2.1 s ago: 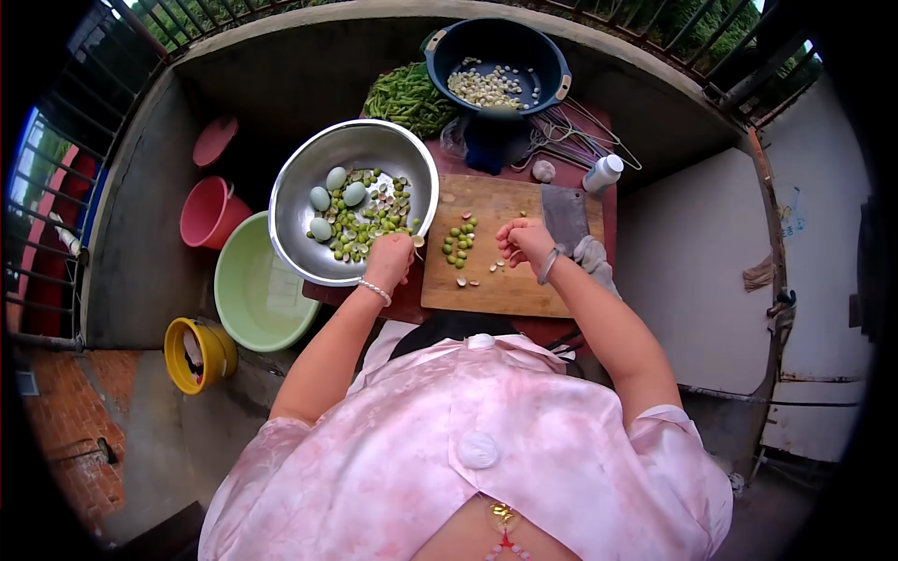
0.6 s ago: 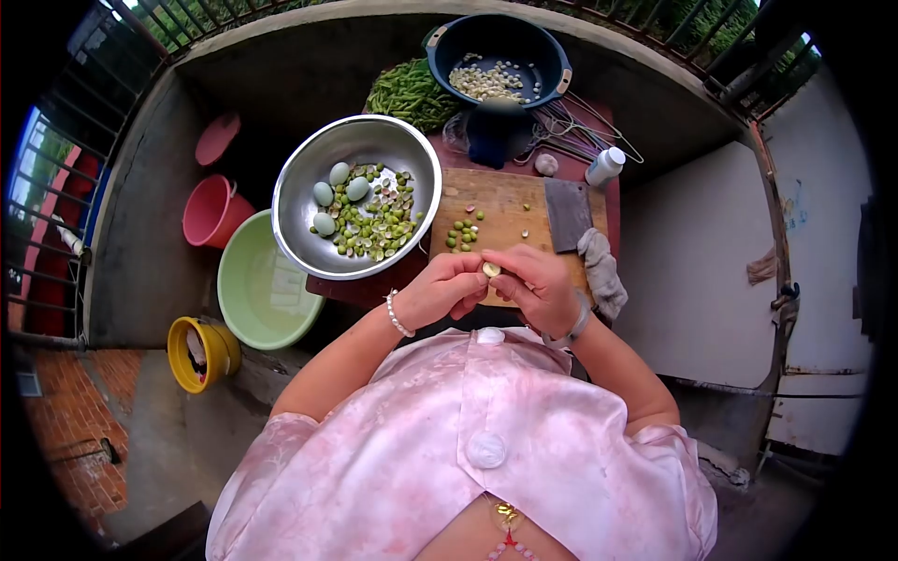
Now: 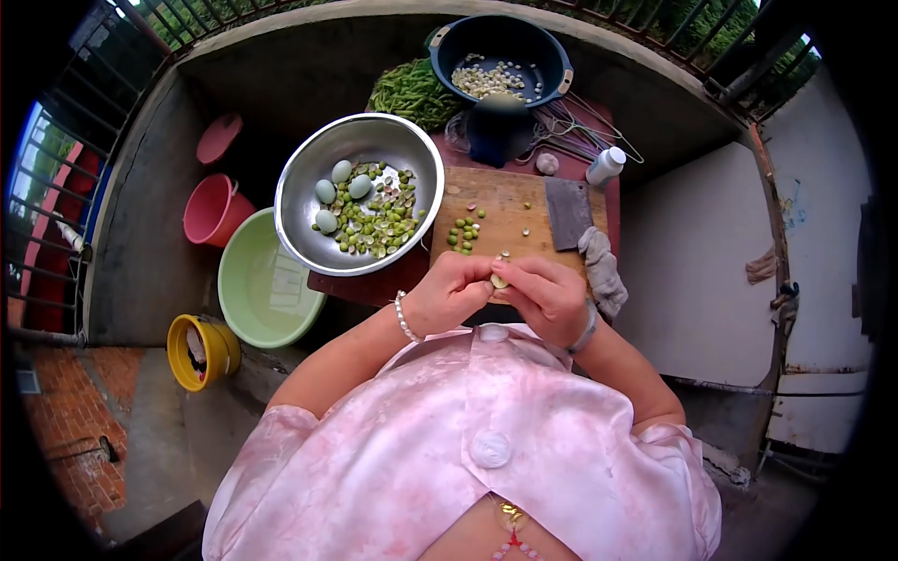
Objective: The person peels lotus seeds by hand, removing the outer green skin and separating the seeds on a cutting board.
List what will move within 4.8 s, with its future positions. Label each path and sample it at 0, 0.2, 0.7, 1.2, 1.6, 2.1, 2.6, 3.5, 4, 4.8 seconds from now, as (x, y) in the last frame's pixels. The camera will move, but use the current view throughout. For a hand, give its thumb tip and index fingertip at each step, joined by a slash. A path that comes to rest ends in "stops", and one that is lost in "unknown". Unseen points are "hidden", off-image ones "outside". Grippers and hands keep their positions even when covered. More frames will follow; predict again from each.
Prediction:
green lotus seed: (498, 280) (496, 281) (488, 254) (489, 252) (490, 250) hidden hidden hidden hidden hidden
green lotus seed: hidden hidden hidden hidden hidden hidden (477, 229) (478, 256) (481, 270) (476, 256)
left hand: (489, 288)/(507, 289) (488, 283)/(505, 286) (481, 260)/(492, 271) (483, 256)/(481, 266) (483, 255)/(474, 263) (404, 239)/(402, 236) (393, 234)/(395, 228) (476, 262)/(480, 274) (477, 275)/(487, 287) (474, 257)/(477, 280)
right hand: (502, 292)/(499, 267) (500, 292)/(497, 268) (490, 268)/(485, 245) (491, 265)/(479, 253) (498, 244)/(485, 247) (483, 227)/(487, 228) (475, 238)/(479, 230) (486, 266)/(479, 248) (490, 283)/(484, 262) (483, 266)/(473, 251)

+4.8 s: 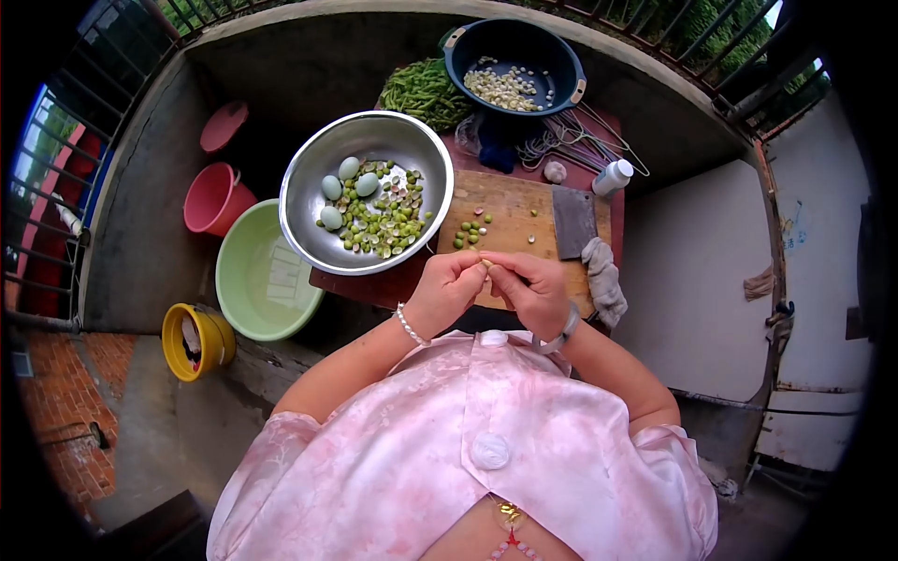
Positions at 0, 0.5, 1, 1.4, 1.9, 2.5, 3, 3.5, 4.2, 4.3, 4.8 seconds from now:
green lotus seed: hidden hidden hidden hidden (471, 246) (477, 259) (486, 278) (490, 293) (466, 248) (440, 235) hidden
left hand: (485, 265)/(487, 287) (478, 260)/(468, 266) (397, 232)/(395, 245) (398, 235)/(397, 243) (436, 243)/(432, 253) (473, 255)/(473, 273) (485, 288)/(495, 290) (484, 302)/(493, 302) (463, 257)/(456, 262) (433, 240)/(430, 247) (395, 240)/(398, 239)
right hand: (494, 274)/(484, 259) (488, 238)/(487, 246) (474, 256)/(471, 251) (472, 265)/(478, 256) (470, 244)/(470, 248) (478, 254)/(468, 252) (496, 290)/(491, 272) (500, 307)/(496, 288) (512, 252)/(506, 254) (520, 240)/(514, 236) (473, 240)/(478, 234)

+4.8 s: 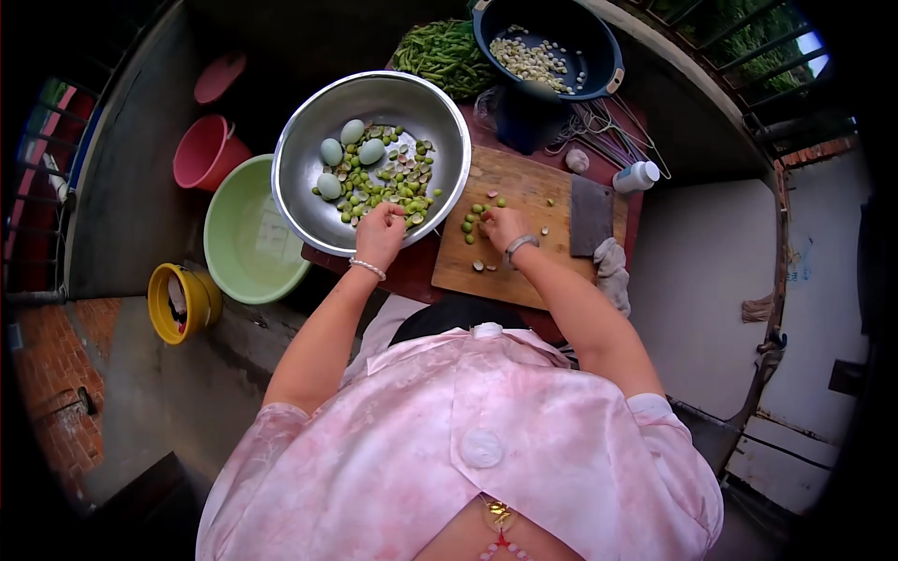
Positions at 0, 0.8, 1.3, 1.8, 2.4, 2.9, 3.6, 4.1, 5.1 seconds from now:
green lotus seed: hidden hidden (493, 251) (508, 258) (514, 269) (509, 257) (489, 217) hidden hidden
left hand: (397, 220)/(400, 218) (403, 219)/(403, 219) (472, 234)/(480, 245) (502, 259)/(508, 257) (505, 255)/(506, 270) (501, 243)/(502, 256) (485, 204)/(484, 216) (404, 212)/(406, 207) (470, 255)/(469, 247)
right hand: (483, 226)/(488, 218) (484, 235)/(495, 232) (495, 246)/(505, 244) (513, 275)/(516, 266) (510, 282)/(510, 261) (517, 258)/(508, 241) (501, 208)/(500, 215) (490, 248)/(504, 242) (526, 245)/(528, 244)

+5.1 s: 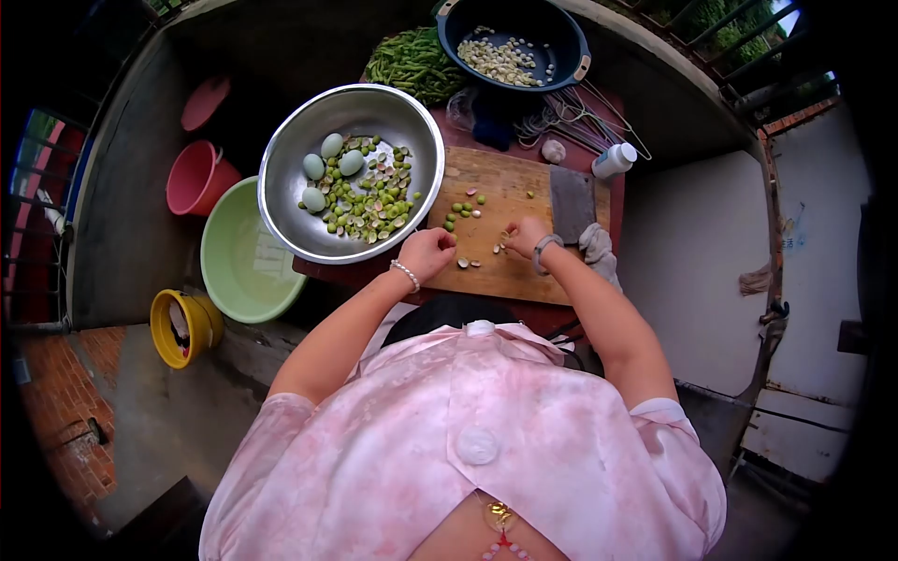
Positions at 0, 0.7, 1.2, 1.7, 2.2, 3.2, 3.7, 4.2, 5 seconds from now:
handful of peeled white lotus seeds: hidden hidden hidden hidden hidden (517, 238) (531, 197) (550, 21) hidden
left hand: (450, 251)/(449, 244) (469, 241)/(469, 237) (483, 199)/(481, 192) (480, 195)/(478, 193) (473, 228)/(473, 224) (474, 209)/(472, 207) (497, 232)/(498, 220) (457, 245)/(459, 235) (446, 232)/(431, 197)
right hand: (507, 238)/(510, 237) (474, 215)/(481, 209) (489, 230)/(494, 225) (490, 228)/(492, 223) (497, 223)/(497, 220) (516, 213)/(505, 223) (527, 171)/(517, 183) (579, 5)/(568, 8) (459, 206)/(449, 192)

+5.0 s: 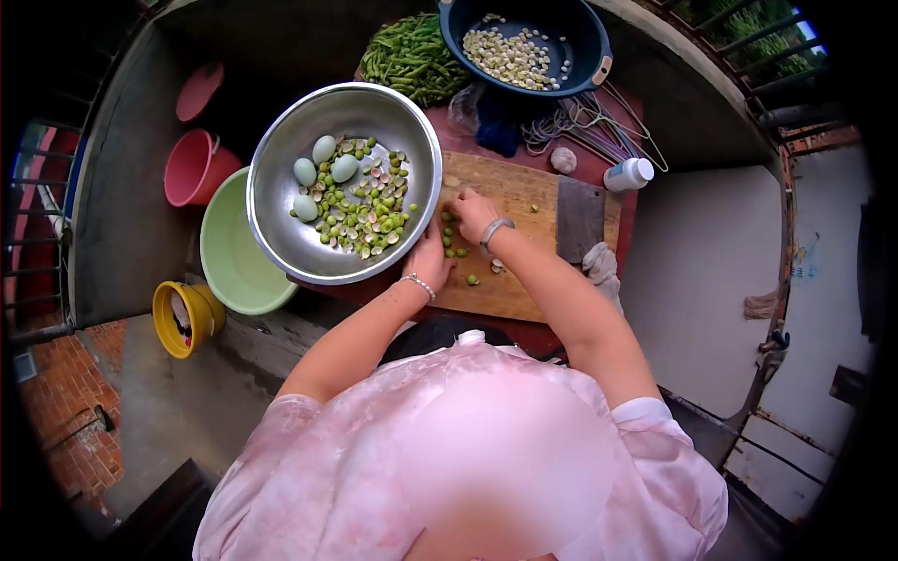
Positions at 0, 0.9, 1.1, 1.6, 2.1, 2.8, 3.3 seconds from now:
green lotus seed: hidden (535, 271) (545, 286) (552, 348) (535, 368) (515, 338) hidden
left hand: (446, 250)/(430, 215) (538, 275)/(534, 272) (545, 290)/(542, 280) (552, 345)/(548, 351) (524, 370)/(527, 367) (504, 343)/(493, 338) (373, 236)/(366, 244)
right hand: (461, 221)/(451, 205) (541, 276)/(546, 269) (556, 296)/(557, 285) (561, 362)/(569, 354) (539, 382)/(547, 377) (526, 323)/(517, 326) (531, 244)/(525, 248)

